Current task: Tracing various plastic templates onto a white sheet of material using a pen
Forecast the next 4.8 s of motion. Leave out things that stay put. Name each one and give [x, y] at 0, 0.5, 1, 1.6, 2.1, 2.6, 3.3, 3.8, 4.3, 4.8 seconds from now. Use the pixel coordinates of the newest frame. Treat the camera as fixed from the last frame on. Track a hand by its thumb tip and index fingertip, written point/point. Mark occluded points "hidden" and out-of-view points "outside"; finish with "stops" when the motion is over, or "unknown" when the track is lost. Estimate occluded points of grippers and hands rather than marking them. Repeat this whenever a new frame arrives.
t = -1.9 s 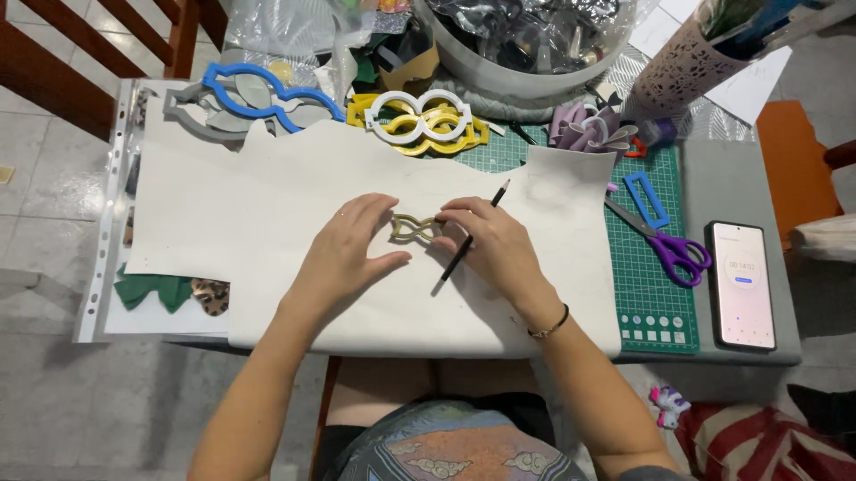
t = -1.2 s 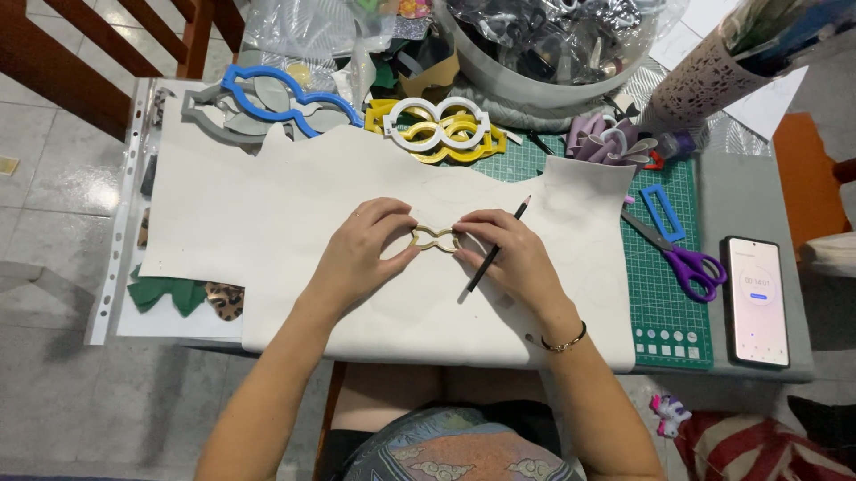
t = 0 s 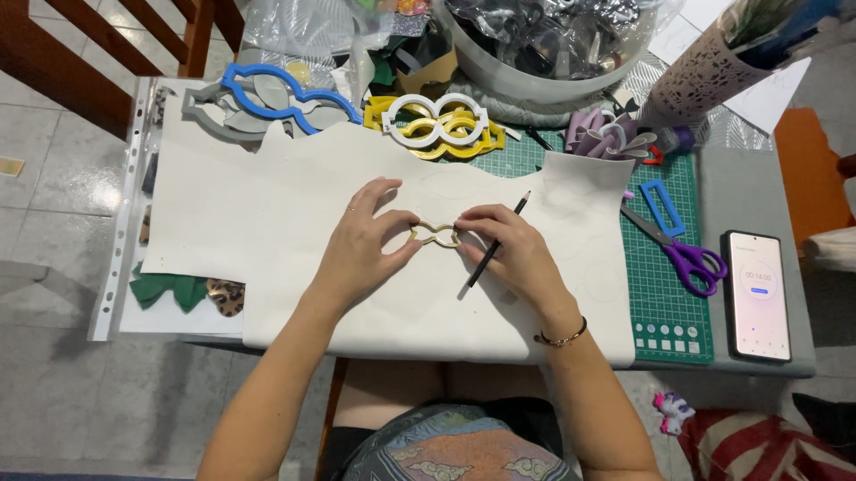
black pencil: [495, 244] [517, 229] [484, 215] [470, 222] [473, 219] [477, 213] [471, 214] [474, 198] [467, 211] [467, 195]
right hand: [459, 249]/[455, 225] [490, 208]/[480, 202] [441, 218]/[459, 215] [426, 223]/[443, 220] [427, 229]/[444, 225] [434, 221]/[451, 219] [430, 229]/[445, 222] [442, 220]/[455, 212] [456, 235]/[457, 223] [451, 225]/[457, 212]

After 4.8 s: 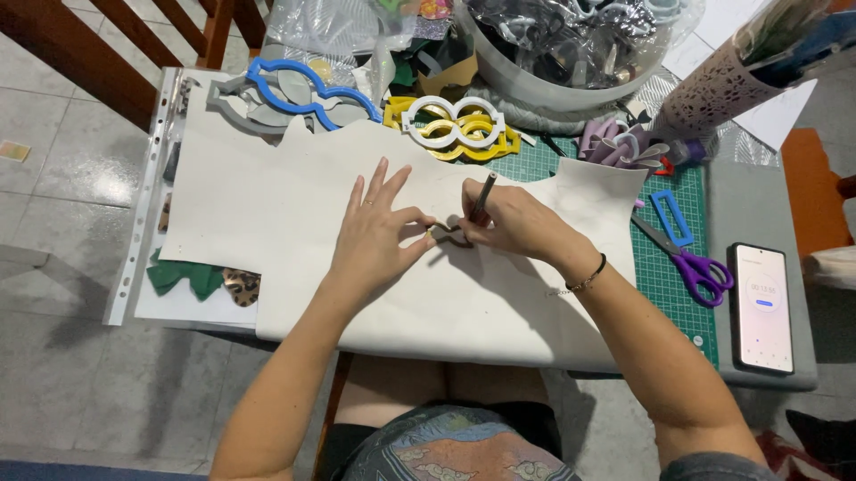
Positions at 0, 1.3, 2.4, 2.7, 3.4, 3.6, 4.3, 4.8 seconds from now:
small gold bow template: [448, 235] [445, 231] [449, 233] [450, 232] [383, 170] [356, 197] [384, 240] [384, 243]
black pencil: [481, 199] [483, 224] [487, 224] [492, 231] [701, 277] [730, 328] [705, 352] [702, 353]
left hand: [434, 242]/[430, 224] [436, 240]/[432, 224] [436, 240]/[431, 223] [437, 241]/[431, 223] [371, 189]/[359, 172] [340, 220]/[331, 204] [371, 260]/[360, 242] [369, 263]/[359, 245]
right hand: [464, 229]/[471, 216] [453, 238]/[456, 226] [473, 238]/[475, 225] [480, 250]/[475, 230] [650, 249]/[673, 247] [684, 292]/[706, 297] [664, 321]/[679, 324] [661, 321]/[675, 323]

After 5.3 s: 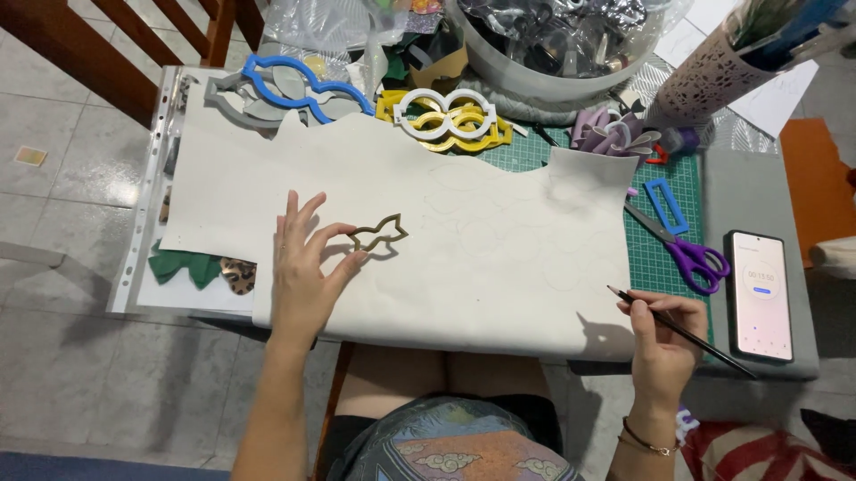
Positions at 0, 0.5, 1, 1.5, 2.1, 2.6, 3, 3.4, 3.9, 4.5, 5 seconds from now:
small gold bow template: [376, 234] [404, 241] [442, 244] [437, 241] [438, 242] [439, 240] [431, 239] [430, 242] [432, 242] [434, 241] [440, 241]
black pencil: [681, 331] [678, 330] [672, 330] [670, 328] [656, 318] [523, 244] [472, 227] [470, 233] [476, 232] [462, 205] [471, 198]
left hand: [364, 252]/[355, 235] [391, 257]/[381, 239] [425, 251]/[423, 234] stops
right hand: [639, 303]/[655, 305] [636, 302]/[652, 303] [631, 302]/[646, 303] [628, 300]/[643, 301] [617, 293]/[631, 295] [479, 241]/[495, 238] [434, 229]/[450, 227] [430, 231]/[445, 230] [434, 234]/[451, 232] [424, 236]/[439, 226] [438, 231]/[451, 220]

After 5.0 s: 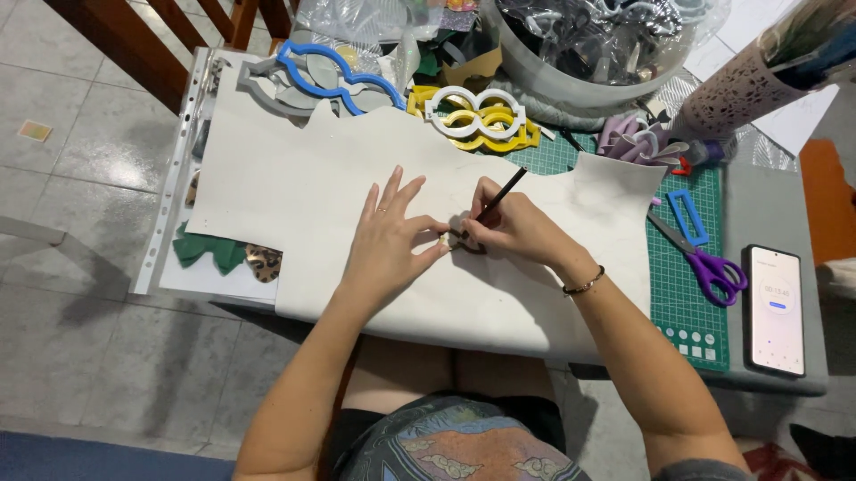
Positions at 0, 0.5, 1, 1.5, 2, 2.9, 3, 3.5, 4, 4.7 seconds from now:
small gold bow template: [461, 240] [461, 240] [461, 238] [461, 238] [457, 241] [462, 237] [463, 236] [474, 119] [492, 114] [492, 114]
black pencil: [496, 199] [502, 202] [492, 202] [486, 206] [493, 231] [508, 224] [520, 225] [609, 260] [495, 253] [483, 204]
left hand: [447, 249]/[443, 229] [447, 246]/[445, 227] [446, 248]/[443, 228] [446, 248]/[443, 228] [445, 245]/[444, 228] [447, 245]/[444, 227] [446, 244]/[442, 225] [464, 117]/[464, 97] [255, 203]/[188, 172] [370, 62]/[358, 38]
right hand: [461, 230]/[474, 220] [475, 236]/[485, 224] [479, 238]/[479, 223] [479, 231]/[481, 220] [461, 243]/[464, 232] [495, 241]/[489, 225] [493, 235]/[490, 223] [563, 253]/[574, 246] [467, 237]/[446, 216] [451, 213]/[438, 193]

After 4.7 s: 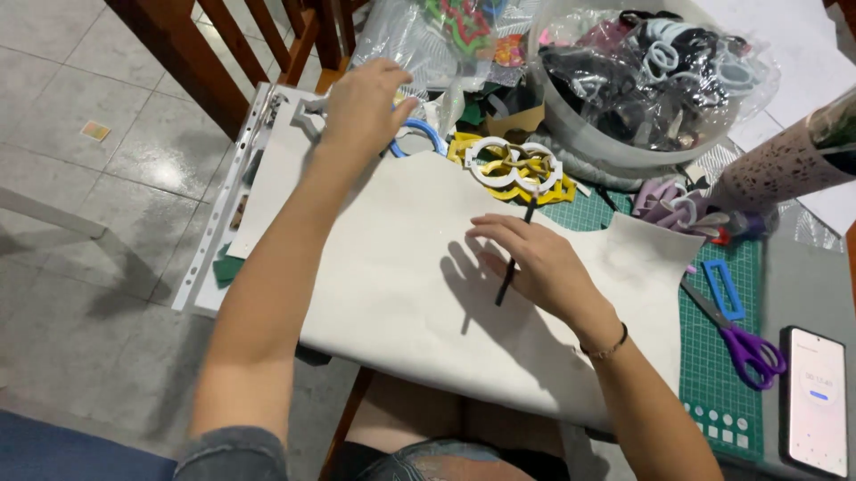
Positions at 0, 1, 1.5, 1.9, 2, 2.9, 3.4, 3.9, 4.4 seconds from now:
black pencil: [516, 250] [563, 257] [524, 221] [521, 232] [522, 233] [573, 224] [578, 227] [584, 228] [599, 219]
clear plastic bag of templates: [431, 33] [443, 104] [448, 135] [429, 146] [439, 152] [465, 254] [472, 255] [466, 248] [450, 222]
red bow template: [468, 27] [432, 140] [415, 194] [411, 220] [413, 222] [502, 296] [507, 297] [477, 285] [278, 172]
right hand: [483, 255]/[473, 235] [518, 254]/[521, 219] [489, 217]/[498, 177] [493, 229]/[500, 186] [497, 227]/[499, 182] [532, 213]/[529, 185] [540, 214]/[537, 185] [544, 211]/[539, 184] [567, 202]/[561, 181]

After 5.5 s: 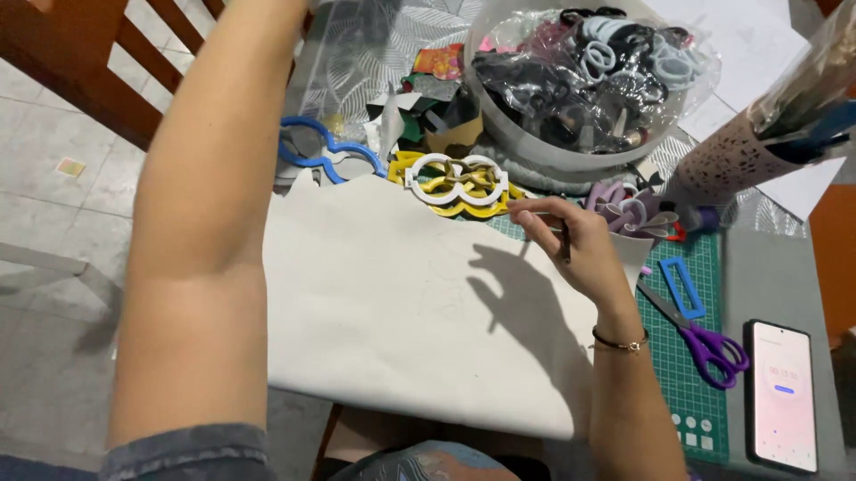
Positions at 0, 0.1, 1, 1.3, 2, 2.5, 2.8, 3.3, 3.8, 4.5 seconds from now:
black pencil: [564, 239] [572, 256] [599, 358] [597, 347] [601, 356] [604, 355] [605, 356] [601, 354] [613, 346] [557, 337]
clear plastic bag of templates: [341, 53] [397, 38] [383, 99] stops
red bow template: hidden hidden [526, 355] [516, 333] stops
left hand: [389, 45]/[376, 53] [389, 61]/[375, 66] [506, 356]/[515, 349] [495, 366]/[494, 306] [501, 344]/[496, 314] stops
right hand: [520, 214]/[513, 205] [522, 227]/[514, 235] [537, 378]/[544, 335] [544, 352]/[546, 324] [547, 352]/[554, 327] [552, 349]/[559, 325] [551, 352]/[557, 327] [548, 353]/[555, 328] [572, 339]/[563, 321] [527, 324]/[547, 331]

